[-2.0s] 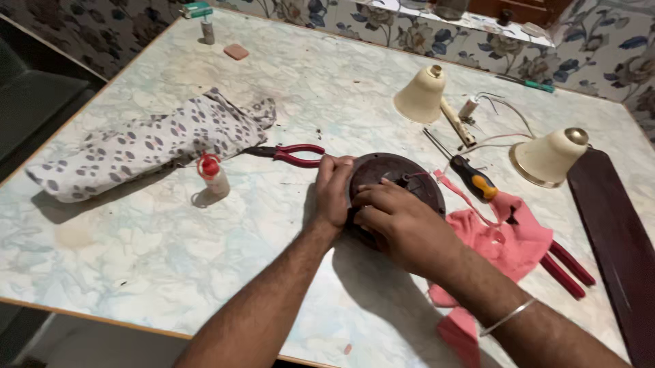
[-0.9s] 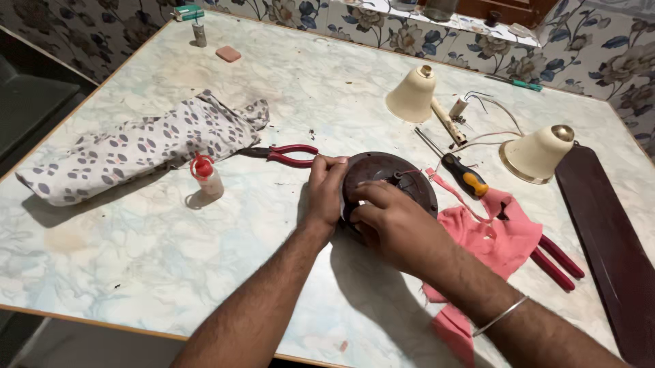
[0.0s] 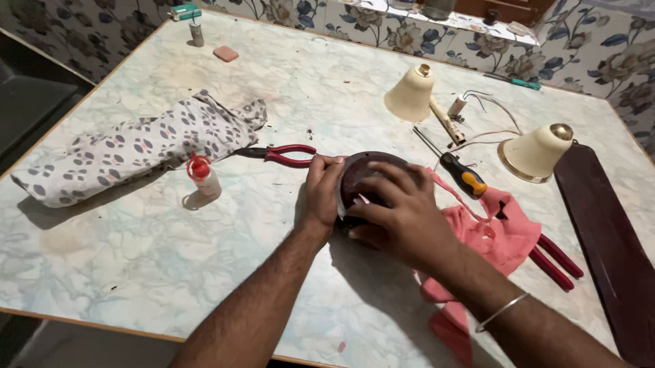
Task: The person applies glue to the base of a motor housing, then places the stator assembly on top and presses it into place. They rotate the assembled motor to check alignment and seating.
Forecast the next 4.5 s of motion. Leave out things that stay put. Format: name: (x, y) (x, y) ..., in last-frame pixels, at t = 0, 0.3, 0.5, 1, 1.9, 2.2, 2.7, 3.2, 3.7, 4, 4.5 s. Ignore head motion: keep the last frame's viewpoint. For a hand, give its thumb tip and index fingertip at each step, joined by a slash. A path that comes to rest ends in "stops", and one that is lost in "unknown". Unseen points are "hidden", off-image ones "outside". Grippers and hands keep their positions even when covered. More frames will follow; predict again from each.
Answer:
left hand: (338, 158)/(344, 164) (340, 160)/(345, 164) (341, 160)/(345, 163) (334, 161)/(343, 161) (337, 161)/(348, 155) (339, 161)/(352, 155) (340, 162)/(351, 153) (342, 161)/(352, 153) (340, 155)/(348, 150) (342, 157)/(352, 154) (347, 157)/(353, 153)
right hand: (356, 233)/(356, 209) (356, 227)/(353, 214) (361, 222)/(356, 213) (357, 218)/(354, 208) (363, 197)/(416, 142) (365, 207)/(397, 159) (366, 212)/(389, 163) (368, 215)/(388, 167) (364, 216)/(402, 150) (367, 230)/(398, 161) (409, 205)/(415, 161)

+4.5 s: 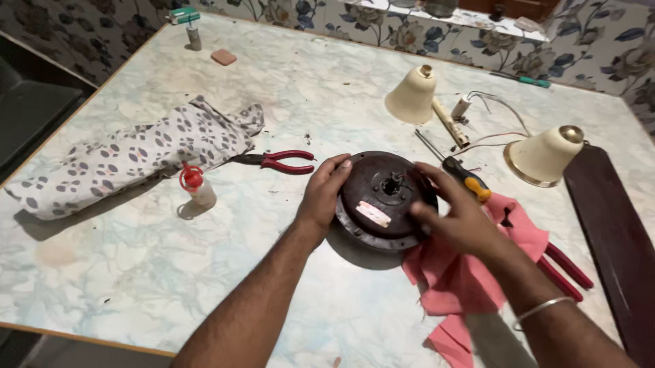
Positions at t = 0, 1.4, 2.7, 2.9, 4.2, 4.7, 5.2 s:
right hand: (411, 210)/(417, 166) (441, 204)/(435, 195) (442, 204)/(437, 189) (435, 205)/(442, 195) (481, 186)/(470, 184) (442, 202)/(436, 194) (432, 197)/(419, 197)

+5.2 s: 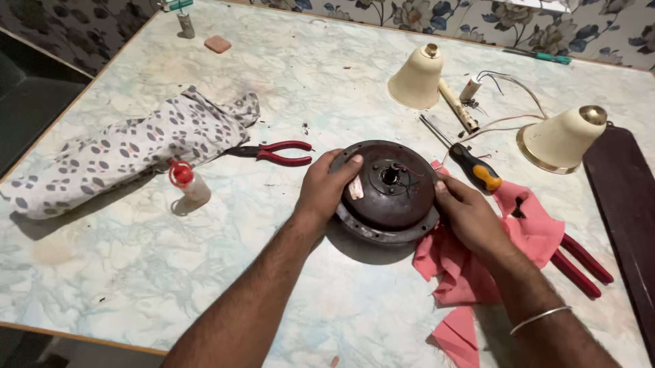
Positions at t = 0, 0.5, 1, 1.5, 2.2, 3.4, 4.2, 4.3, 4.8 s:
left hand: (355, 157)/(356, 155) (344, 155)/(356, 141) (339, 153)/(355, 143) (332, 148)/(352, 146) (333, 145)/(354, 145) (334, 143)/(358, 144) (334, 150)/(352, 156) (332, 147)/(352, 155) (323, 140)/(346, 151)
right hand: (437, 185)/(424, 185) (441, 193)/(432, 168) (440, 196)/(434, 171) (418, 238)/(426, 174) (413, 246)/(425, 172) (411, 242)/(429, 171) (415, 241)/(430, 174) (415, 240)/(429, 174) (419, 233)/(431, 172)

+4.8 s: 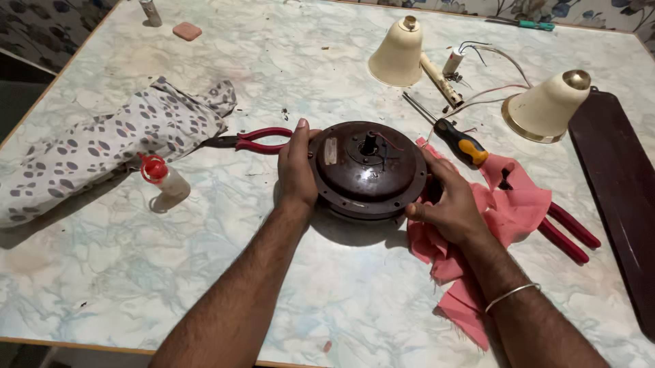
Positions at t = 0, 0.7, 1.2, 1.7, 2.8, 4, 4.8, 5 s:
dark brown round fan motor housing: (367, 171) (370, 171) (376, 172) (374, 172) (381, 164) (377, 171) stops
left hand: (300, 124)/(326, 134) (300, 123)/(330, 134) (310, 134)/(330, 138) (318, 137)/(333, 136) (312, 121)/(338, 121) (316, 132)/(335, 138) stops
right hand: (404, 213)/(415, 150) (405, 216)/(415, 153) (405, 223)/(415, 152) (405, 224)/(416, 152) (421, 212)/(424, 142) (416, 209)/(416, 148) stops

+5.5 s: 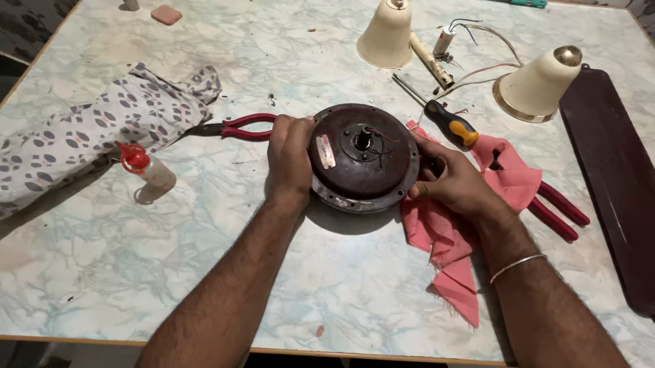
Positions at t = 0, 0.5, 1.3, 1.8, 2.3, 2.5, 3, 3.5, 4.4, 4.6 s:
left hand: (306, 118)/(311, 131) (297, 112)/(307, 123) (308, 118)/(315, 115) (304, 121)/(314, 114) (305, 118)/(318, 111) (315, 138)/(308, 127) (309, 139)/(313, 134) (308, 141)/(314, 132) (310, 138)/(311, 129) (316, 146)/(313, 136)
right hand: (406, 197)/(401, 137) (402, 202)/(403, 130) (398, 209)/(404, 129) (406, 192)/(406, 129) (457, 159)/(452, 142) (461, 157)/(456, 149) (418, 188)/(411, 176) (410, 199)/(395, 188) (400, 200)/(401, 188) (402, 195)/(403, 186)

